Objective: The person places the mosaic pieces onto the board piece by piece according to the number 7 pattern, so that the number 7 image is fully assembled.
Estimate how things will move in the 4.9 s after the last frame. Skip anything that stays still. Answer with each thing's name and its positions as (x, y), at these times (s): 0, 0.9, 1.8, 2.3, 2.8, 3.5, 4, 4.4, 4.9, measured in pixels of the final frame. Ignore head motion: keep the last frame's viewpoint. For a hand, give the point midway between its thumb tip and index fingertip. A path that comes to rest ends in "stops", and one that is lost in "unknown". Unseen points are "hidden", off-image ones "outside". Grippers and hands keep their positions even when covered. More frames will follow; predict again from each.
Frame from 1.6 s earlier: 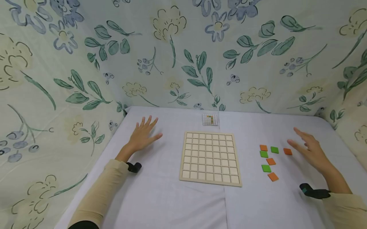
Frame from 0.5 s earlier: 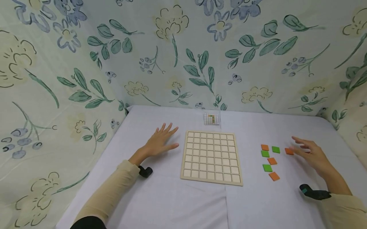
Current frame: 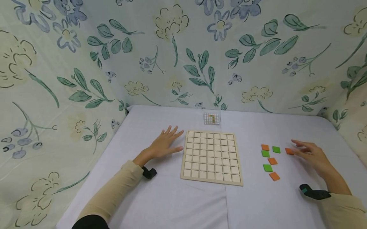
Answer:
orange square mosaic tile: (290, 151) (290, 151) (289, 151) (290, 148) (285, 144) (271, 140) (259, 140) (248, 140) (237, 138)
right hand: (296, 145) (294, 150) (295, 153) (296, 150) (290, 145) (277, 142) (265, 142) (253, 141) (241, 140)

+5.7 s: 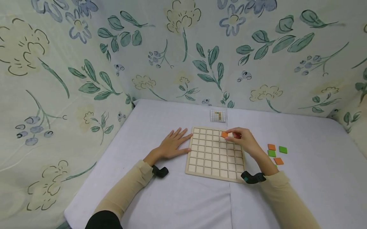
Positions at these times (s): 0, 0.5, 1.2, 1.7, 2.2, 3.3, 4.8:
orange square mosaic tile: (224, 134) (215, 135) (210, 136) stops
right hand: (229, 136) (219, 135) (214, 136) (213, 137) (213, 137) (238, 132) (288, 142)

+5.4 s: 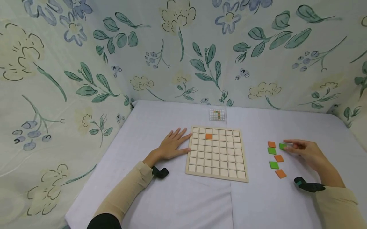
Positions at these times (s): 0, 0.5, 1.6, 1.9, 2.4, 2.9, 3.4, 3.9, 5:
green square mosaic tile: (283, 146) (283, 146) (286, 143) (282, 139) (269, 135) (249, 132) (230, 131) (220, 133) (215, 136)
right hand: (288, 145) (288, 147) (291, 144) (287, 140) (274, 136) (254, 133) (235, 132) (223, 134) (219, 137)

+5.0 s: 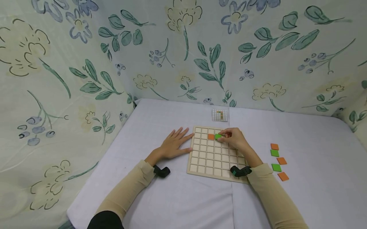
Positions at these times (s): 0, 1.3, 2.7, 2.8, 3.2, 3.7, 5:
right hand: (222, 137) (226, 134) (278, 137) (280, 139) (281, 143) (282, 147) (281, 148)

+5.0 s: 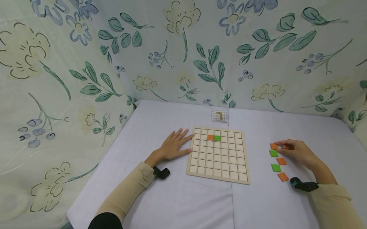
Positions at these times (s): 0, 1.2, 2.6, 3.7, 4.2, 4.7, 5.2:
orange square mosaic tile: (274, 146) (265, 136) (228, 137) (224, 138) stops
right hand: (280, 148) (271, 139) (232, 138) (229, 139) (229, 139) (229, 139) (237, 137)

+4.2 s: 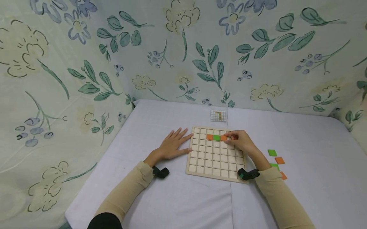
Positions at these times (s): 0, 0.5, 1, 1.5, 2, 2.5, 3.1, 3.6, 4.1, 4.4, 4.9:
green square mosaic tile: (272, 153) (272, 153) (272, 153) (272, 153) (272, 153) (272, 153) (272, 152) (272, 151) (272, 152) (271, 151) (266, 145)
right hand: (228, 139) (228, 139) (236, 136) (254, 139) (269, 143) (275, 150) (275, 153) (275, 153) (276, 154) (276, 153) (270, 147)

